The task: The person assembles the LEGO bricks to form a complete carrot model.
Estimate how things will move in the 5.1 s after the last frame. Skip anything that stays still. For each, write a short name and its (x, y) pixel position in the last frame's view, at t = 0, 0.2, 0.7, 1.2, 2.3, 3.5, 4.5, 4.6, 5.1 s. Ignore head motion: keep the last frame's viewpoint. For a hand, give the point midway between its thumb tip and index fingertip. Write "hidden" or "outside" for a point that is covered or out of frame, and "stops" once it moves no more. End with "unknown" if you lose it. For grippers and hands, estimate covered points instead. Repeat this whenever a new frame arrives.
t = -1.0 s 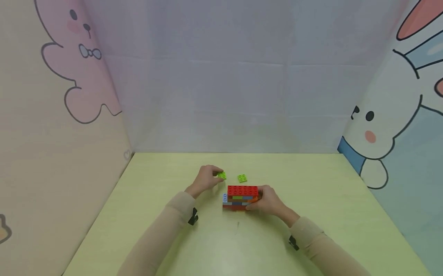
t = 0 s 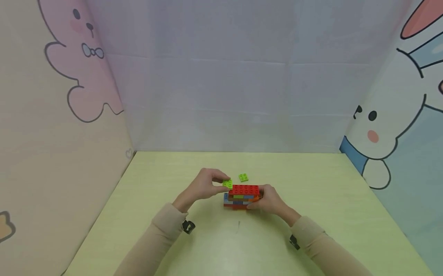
left hand: (228, 185) (229, 187) (230, 188) (230, 189) (233, 191) (234, 199) stops
right hand: (245, 199) (245, 199) (245, 200) (245, 200) (245, 200) (246, 198) (251, 179) (247, 179) (240, 178)

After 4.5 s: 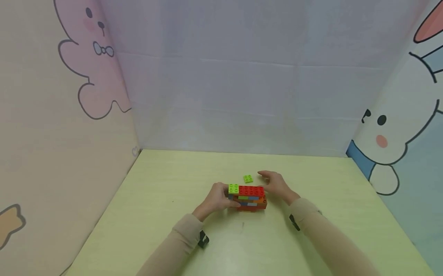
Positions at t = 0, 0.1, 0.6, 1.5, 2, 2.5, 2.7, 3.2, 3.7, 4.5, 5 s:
lime green square LEGO brick: (248, 179) (248, 179) (248, 178) (263, 182) (268, 180) (267, 184) (266, 187) (265, 191) stops
right hand: (256, 180) (252, 180) (245, 179) (260, 182) (265, 181) (263, 185) (262, 188) (260, 192) stops

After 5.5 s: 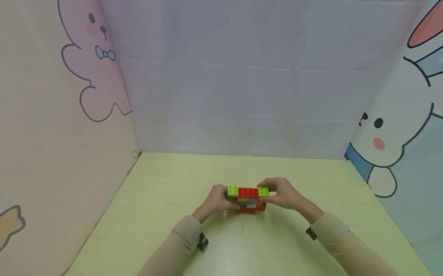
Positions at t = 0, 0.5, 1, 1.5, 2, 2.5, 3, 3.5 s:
multicolored LEGO carrot model: (246, 201) (246, 201) (247, 201) (246, 200) (246, 198) (245, 192) (244, 187) hidden
lime green square LEGO brick: (233, 191) (233, 191) (233, 191) (233, 191) (233, 187) (232, 176) (232, 171) hidden
lime green square LEGO brick: (264, 192) (263, 192) (264, 192) (264, 193) (263, 188) (260, 177) (257, 172) hidden
left hand: (238, 203) (238, 202) (238, 203) (238, 202) (234, 201) (232, 193) (230, 188) unknown

